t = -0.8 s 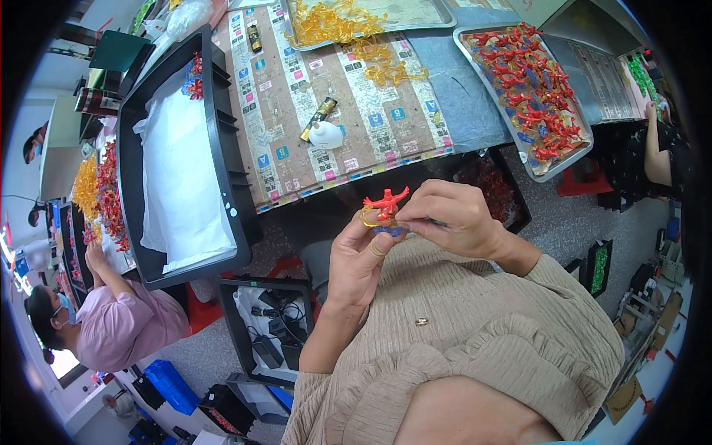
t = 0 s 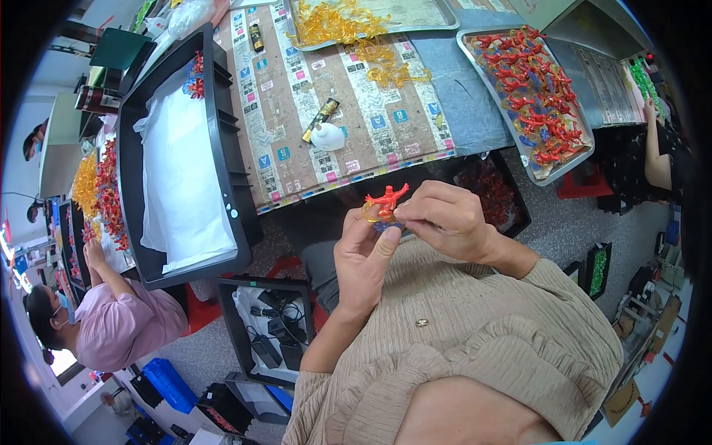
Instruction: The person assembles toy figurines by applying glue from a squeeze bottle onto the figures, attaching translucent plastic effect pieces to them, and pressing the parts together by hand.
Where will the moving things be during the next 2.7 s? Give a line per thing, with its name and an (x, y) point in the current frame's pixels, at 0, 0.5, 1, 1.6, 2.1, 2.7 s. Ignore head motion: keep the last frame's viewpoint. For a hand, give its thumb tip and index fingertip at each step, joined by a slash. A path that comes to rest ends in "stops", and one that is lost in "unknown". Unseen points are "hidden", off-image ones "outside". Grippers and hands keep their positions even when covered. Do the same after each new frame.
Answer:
red figurine with blue base and yellow effect piece: (385, 207) (381, 197) (388, 171) (393, 165) stops
left hand: (398, 230)/(390, 205) (387, 208)/(375, 190) (387, 184)/(380, 163) (390, 183)/(389, 169) (398, 186)/(396, 175) (400, 186)/(396, 182)
right hand: (406, 221)/(404, 213) (400, 210)/(400, 199) (395, 181)/(398, 177) (404, 175)/(408, 174) (411, 175)/(416, 180) (415, 171)/(421, 179)

